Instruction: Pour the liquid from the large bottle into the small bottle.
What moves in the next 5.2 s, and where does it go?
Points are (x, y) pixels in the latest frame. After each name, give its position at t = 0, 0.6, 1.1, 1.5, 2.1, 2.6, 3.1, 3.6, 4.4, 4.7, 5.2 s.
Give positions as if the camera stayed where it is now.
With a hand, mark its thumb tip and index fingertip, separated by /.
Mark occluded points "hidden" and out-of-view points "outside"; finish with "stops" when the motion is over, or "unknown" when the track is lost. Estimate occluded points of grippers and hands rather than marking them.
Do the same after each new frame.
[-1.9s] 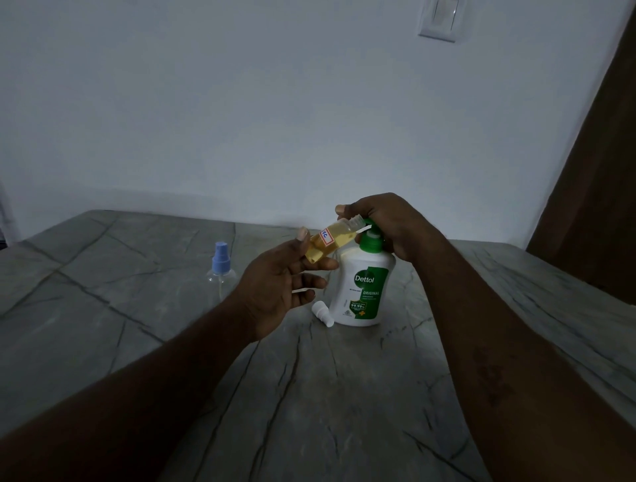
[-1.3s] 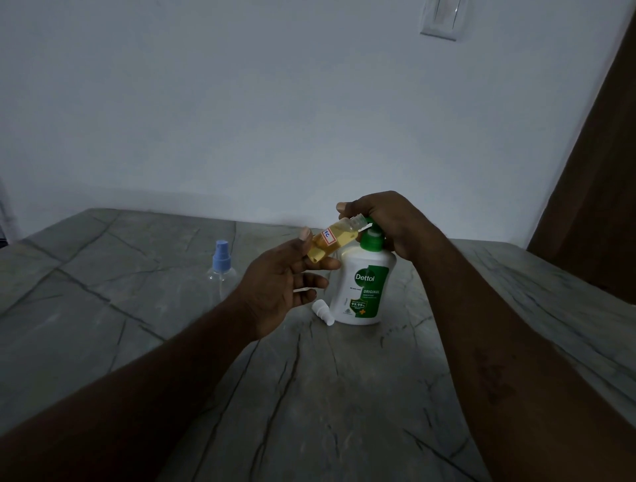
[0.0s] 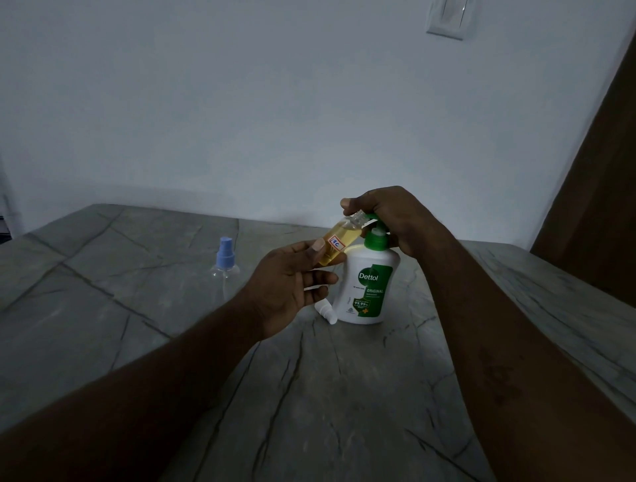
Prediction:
left hand: (319, 247)/(336, 248) (319, 248)/(335, 249) (320, 246)/(336, 249) (319, 247)/(336, 248) (315, 247)/(333, 249) (316, 246)/(334, 248) (312, 247)/(331, 251) (314, 244)/(333, 248) (321, 250)/(339, 248) (338, 256)/(337, 246) (349, 259)/(344, 234)
right hand: (348, 210)/(345, 212) (352, 210)/(345, 212) (346, 205)/(344, 212) (346, 201)/(347, 213) (347, 200)/(347, 210) (346, 200)/(350, 212) (346, 213)/(341, 219) (347, 206)/(345, 213) (345, 193)/(348, 209) stops

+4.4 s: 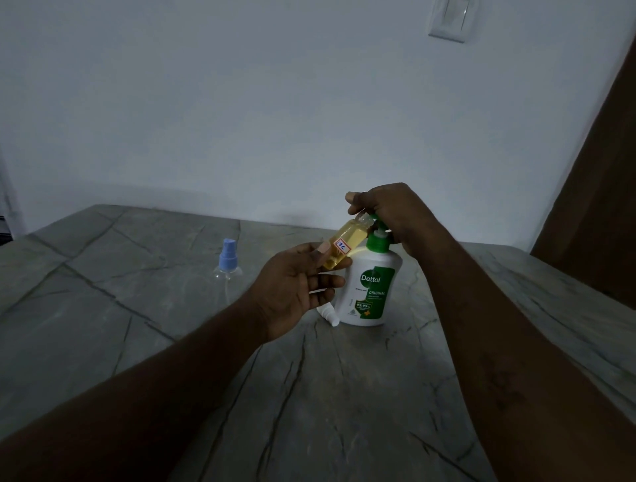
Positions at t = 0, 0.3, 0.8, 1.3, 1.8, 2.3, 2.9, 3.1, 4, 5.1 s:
small clear bottle with amber liquid: (347, 241) (348, 239) (347, 239) (343, 241) (344, 242) (341, 244) (342, 243) (344, 242) (343, 243) (332, 237)
left hand: (324, 253)/(341, 250) (340, 258)/(339, 248) (351, 261)/(346, 236) (343, 268)/(344, 240) (346, 267)/(344, 240) (340, 268)/(343, 243) (340, 268)/(343, 243) (342, 268)/(345, 243) (342, 268)/(344, 243) (336, 260)/(331, 240)
right hand: (347, 195)/(349, 212) (347, 194)/(348, 211) (346, 194)/(348, 211) (348, 199)/(349, 213) (349, 206)/(347, 213) (347, 207)/(346, 215) (348, 191)/(353, 210) (348, 194)/(350, 212) (348, 203)/(349, 215) (414, 163)/(371, 201)

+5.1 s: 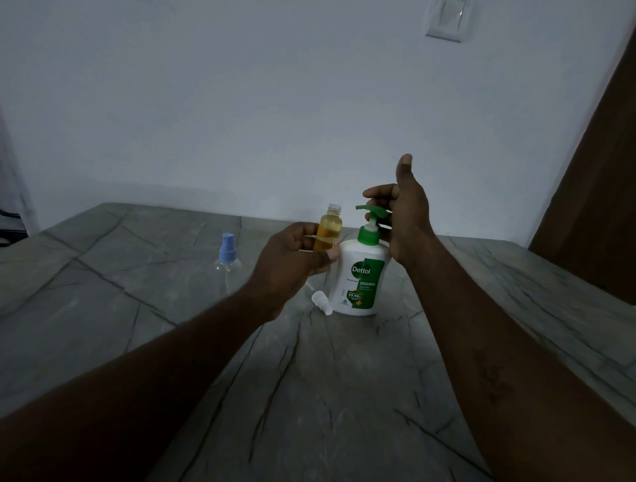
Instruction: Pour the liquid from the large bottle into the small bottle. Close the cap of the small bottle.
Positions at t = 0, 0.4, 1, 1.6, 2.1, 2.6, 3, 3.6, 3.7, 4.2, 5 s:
small clear bottle with amber liquid: (328, 233) (318, 231) (298, 289) (300, 292) (300, 292) (303, 292) (306, 293) (328, 312) (326, 312) (327, 312) (327, 320)
white spray cap with dip tube: (321, 302) (321, 302) (321, 304) (318, 315) (348, 267) (372, 262) (382, 257) (328, 277) (328, 276) (333, 278) (335, 279)
left hand: (332, 254)/(328, 236) (337, 253)/(321, 235) (310, 311)/(295, 291) (307, 314)/(296, 291) (307, 317)/(300, 291) (310, 317)/(301, 289) (312, 319)/(305, 287) (332, 339)/(331, 307) (331, 338)/(329, 307) (337, 336)/(328, 307) (333, 329)/(331, 295)
right hand: (405, 163)/(365, 199) (409, 203)/(394, 230) (330, 305)/(333, 295) (317, 315)/(311, 301) (355, 271)/(356, 256) (381, 253)/(379, 250) (396, 245)/(389, 244) (334, 280)/(340, 267) (330, 286)/(338, 267) (332, 290)/(341, 282) (335, 286)/(336, 268)

